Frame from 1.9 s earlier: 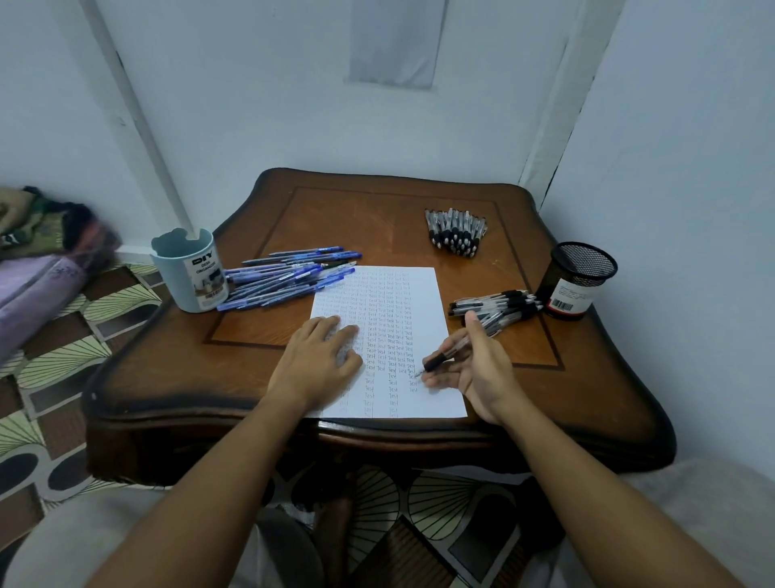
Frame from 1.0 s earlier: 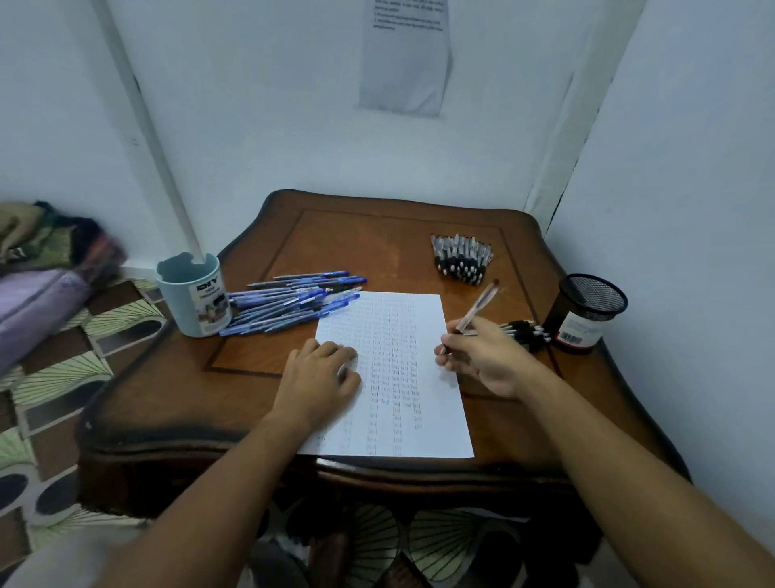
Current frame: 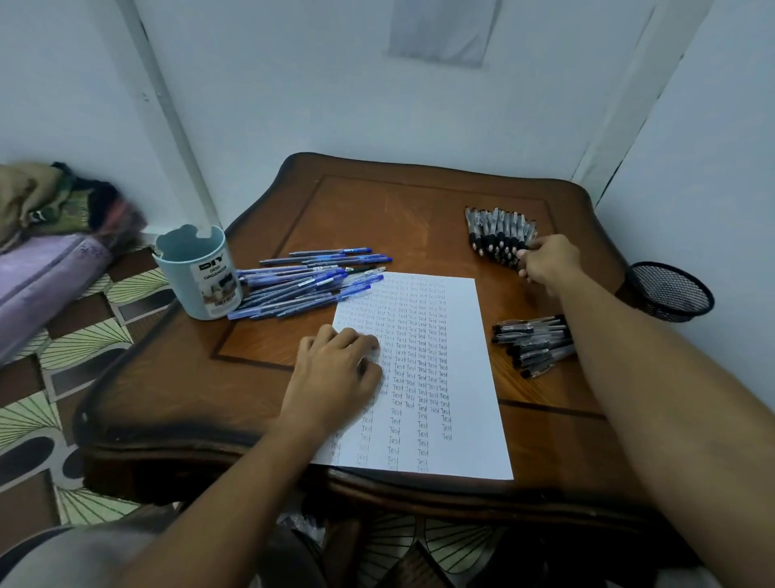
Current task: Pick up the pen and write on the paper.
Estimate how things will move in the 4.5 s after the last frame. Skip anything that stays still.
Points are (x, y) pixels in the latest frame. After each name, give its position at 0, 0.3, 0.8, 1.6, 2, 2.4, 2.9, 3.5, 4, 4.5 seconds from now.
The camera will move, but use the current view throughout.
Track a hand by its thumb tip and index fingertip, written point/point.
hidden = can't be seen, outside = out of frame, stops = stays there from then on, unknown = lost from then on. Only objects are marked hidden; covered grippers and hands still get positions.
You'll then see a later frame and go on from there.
clear pen with black grip: hidden hidden (521, 327) (516, 306) (501, 272) (499, 343) (495, 388) (498, 399) (496, 398) (502, 397)
left hand: (370, 357)/(376, 345) (372, 358)/(377, 344) (372, 358)/(377, 344) (374, 358)/(377, 343) (373, 361)/(377, 346) (371, 368)/(376, 345) (375, 380)/(377, 338) stops
right hand: (519, 255)/(527, 252) (525, 266)/(528, 254) (532, 319)/(515, 316) (526, 304)/(505, 303) (501, 277)/(486, 239) (499, 316)/(485, 311) (459, 417)/(476, 399) (460, 426)/(480, 411) stops

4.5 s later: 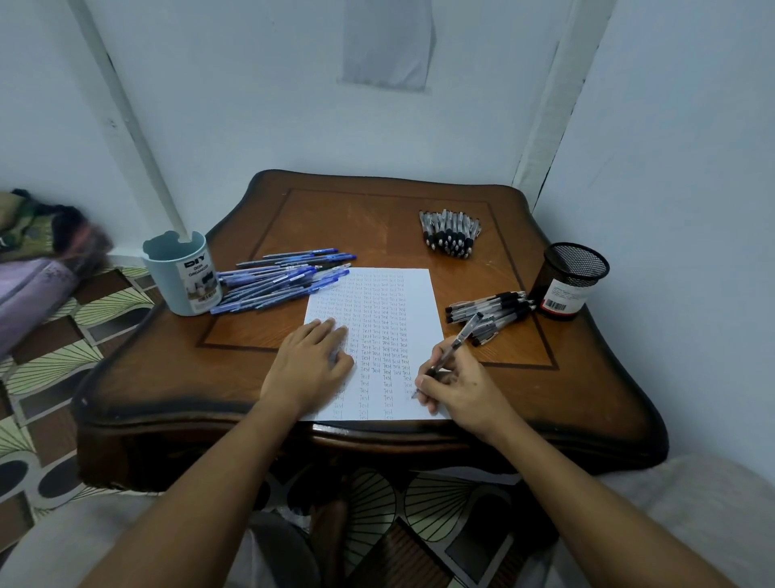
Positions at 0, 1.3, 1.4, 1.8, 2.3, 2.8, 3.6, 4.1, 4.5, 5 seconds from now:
clear pen with black grip: (449, 353) (447, 357) (447, 356) (446, 355) (450, 347) (462, 237) (466, 226) hidden hidden hidden
left hand: (346, 352)/(345, 322) (345, 351)/(344, 322) (346, 350)/(345, 321) (346, 351)/(345, 323) (346, 349)/(348, 329) (345, 331)/(347, 330) stops
right hand: (419, 381)/(432, 366) (457, 322)/(437, 355) (461, 320)/(438, 355) (462, 320)/(439, 353) (435, 334)/(436, 349) (451, 270)/(449, 269) (455, 233)/(462, 230) (464, 300)/(454, 298) (470, 301)/(462, 301) (470, 293)/(456, 295)

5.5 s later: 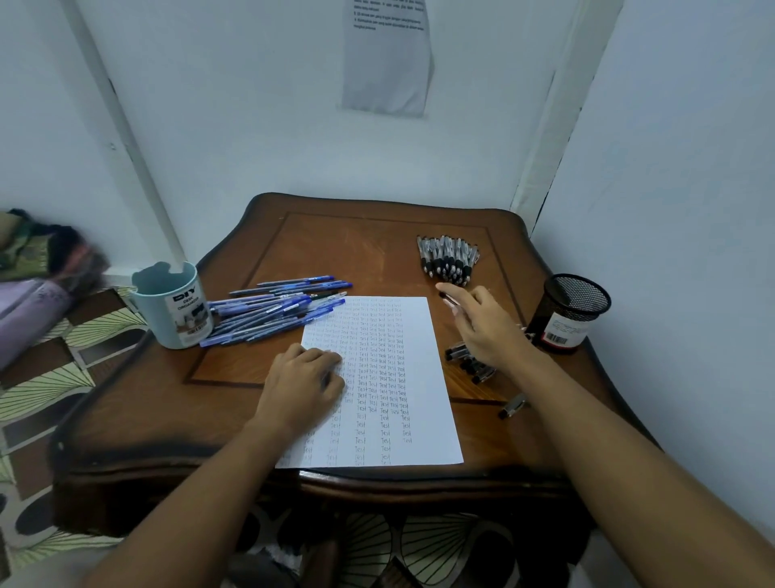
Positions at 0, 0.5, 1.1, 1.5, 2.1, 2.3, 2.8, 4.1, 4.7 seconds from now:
clear pen with black grip: (458, 309) (455, 332) (444, 390) (446, 397) (446, 395) (446, 396) (452, 392) (450, 394) (458, 272)
left hand: (333, 371)/(338, 363) (344, 390)/(344, 354) (341, 396)/(342, 375) (341, 397)/(341, 373) (341, 396)/(343, 369) (340, 395)/(342, 370) (340, 397)/(341, 370) (342, 392)/(346, 371) (341, 372)/(343, 367)
right hand: (452, 304)/(438, 282) (451, 307)/(443, 303) (412, 422)/(428, 404) (413, 431)/(427, 416) (415, 428)/(430, 414) (414, 430)/(428, 416) (419, 426)/(434, 411) (458, 366)/(436, 395) (452, 293)/(452, 292)

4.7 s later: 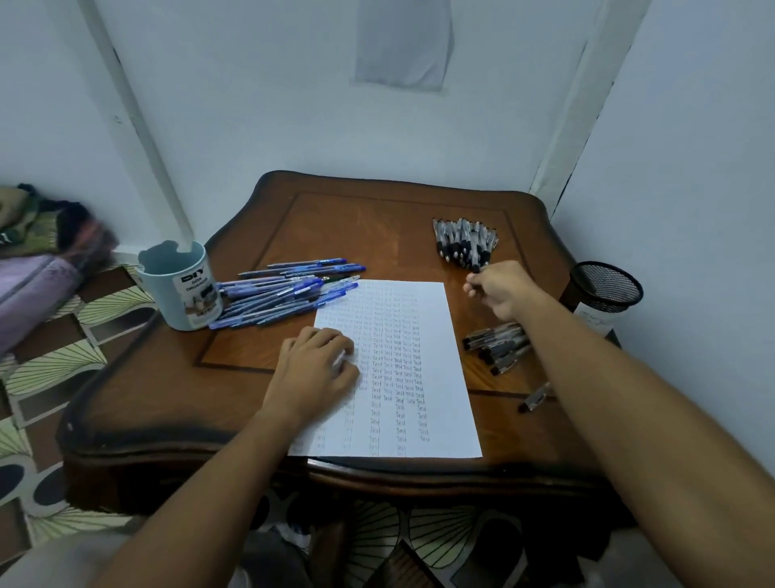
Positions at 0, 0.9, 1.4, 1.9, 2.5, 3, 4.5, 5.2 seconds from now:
clear pen with black grip: (475, 258) (466, 241) hidden hidden hidden hidden hidden hidden
clear pen with black grip: hidden hidden hidden (486, 333) (475, 281) (458, 319) (467, 393) (468, 394)
left hand: (352, 360)/(354, 355) (351, 360)/(352, 355) (351, 360)/(351, 355) (351, 362)/(351, 357) (352, 362)/(353, 357) (350, 366)/(350, 357) (349, 378)/(348, 355) (349, 378)/(348, 357)
right hand: (468, 281)/(468, 279) (465, 247)/(462, 239) (471, 283)/(455, 285) (491, 332)/(475, 326) (475, 284)/(462, 262) (458, 298)/(449, 294) (430, 424)/(446, 408) (434, 425)/(449, 409)

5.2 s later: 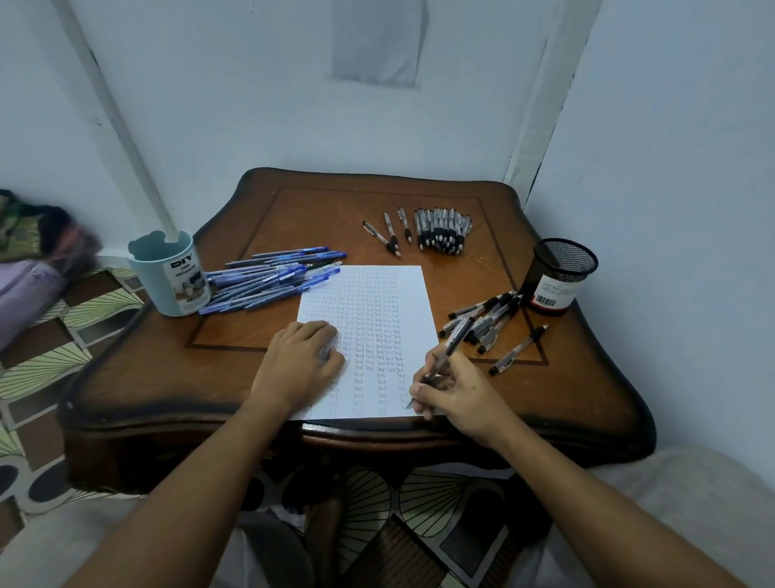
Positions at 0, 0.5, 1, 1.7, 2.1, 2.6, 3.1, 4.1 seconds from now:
clear pen with black grip: (443, 358) (444, 354) (442, 359) (447, 335) (428, 238) (417, 228) hidden hidden
clear pen with black grip: hidden hidden hidden hidden hidden hidden (471, 309) (447, 247)
right hand: (414, 387)/(427, 372) (415, 385)/(427, 371) (448, 325)/(429, 359) (420, 344)/(425, 338) (429, 262)/(428, 263) (414, 244)/(427, 233) (467, 295)/(448, 300) (441, 253)/(442, 232)

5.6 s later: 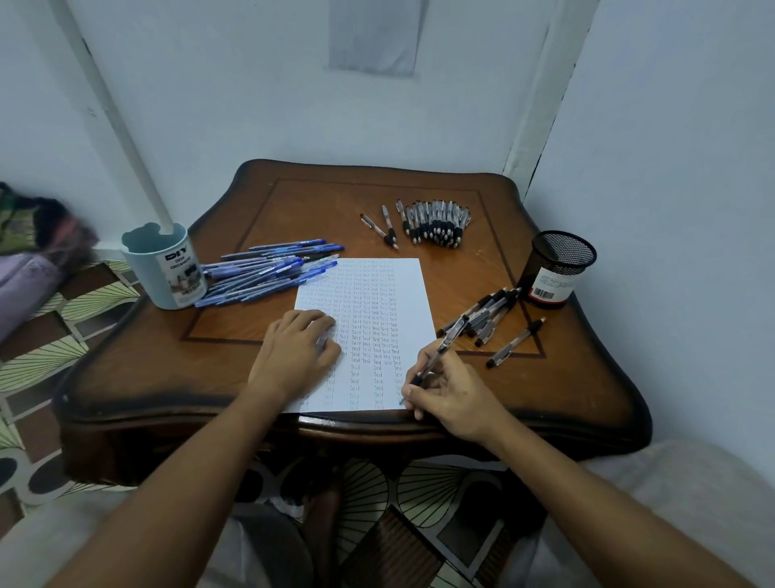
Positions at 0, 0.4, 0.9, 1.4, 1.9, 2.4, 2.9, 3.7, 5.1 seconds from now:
clear pen with black grip: (438, 353) (439, 354) (439, 353) (440, 355) (438, 325) (439, 306) (439, 249) (401, 218) hidden
clear pen with black grip: (466, 314) (466, 314) (466, 314) (466, 314) (466, 314) (466, 314) (466, 314) hidden (439, 292)
left hand: (332, 339)/(333, 319) (331, 340)/(332, 320) (332, 340)/(332, 320) (332, 339)/(332, 319) (332, 335)/(335, 319) (329, 335)/(335, 319) (330, 327)/(332, 316) stops
right hand: (406, 389)/(416, 372) (407, 386)/(420, 370) (407, 388)/(419, 371) (411, 386)/(423, 370) (437, 300)/(424, 333) (435, 278)/(417, 303) (431, 258)/(427, 262) (398, 234)/(405, 231) (447, 295)/(438, 298)

